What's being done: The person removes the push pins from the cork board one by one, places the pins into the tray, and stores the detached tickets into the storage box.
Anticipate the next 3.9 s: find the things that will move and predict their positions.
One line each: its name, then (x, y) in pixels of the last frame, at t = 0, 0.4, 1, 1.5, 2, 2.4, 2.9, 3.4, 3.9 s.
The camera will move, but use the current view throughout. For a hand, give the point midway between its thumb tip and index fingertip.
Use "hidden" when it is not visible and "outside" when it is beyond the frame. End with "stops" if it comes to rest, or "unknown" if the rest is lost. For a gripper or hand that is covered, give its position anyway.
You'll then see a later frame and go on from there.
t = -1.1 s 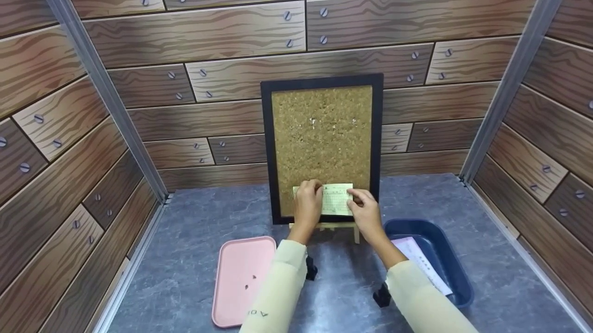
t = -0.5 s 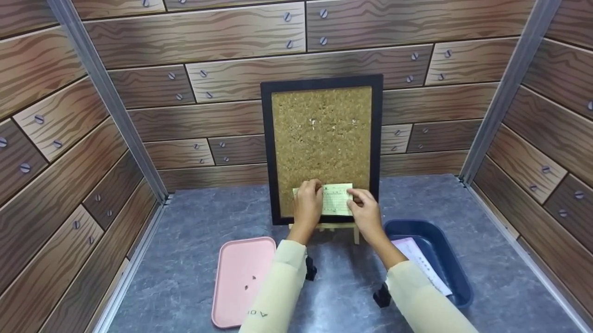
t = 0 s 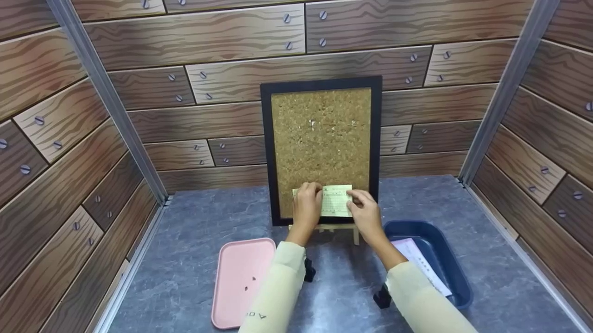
light green paper ticket: (327, 202) (326, 203) (330, 207) (342, 210) (365, 218) (391, 230) (420, 244) (433, 256) (430, 266)
small dark push pin: (317, 190) (316, 193) (298, 207) (279, 223) (259, 238) (253, 252) (246, 267) (237, 278) (236, 279)
left hand: (329, 194) (328, 195) (313, 208) (296, 222) (277, 235) (271, 251) (263, 265) (255, 275) (254, 279)
right hand: (355, 200) (356, 202) (363, 205) (377, 208) (400, 219) (427, 235) (456, 252) (467, 265) (464, 271)

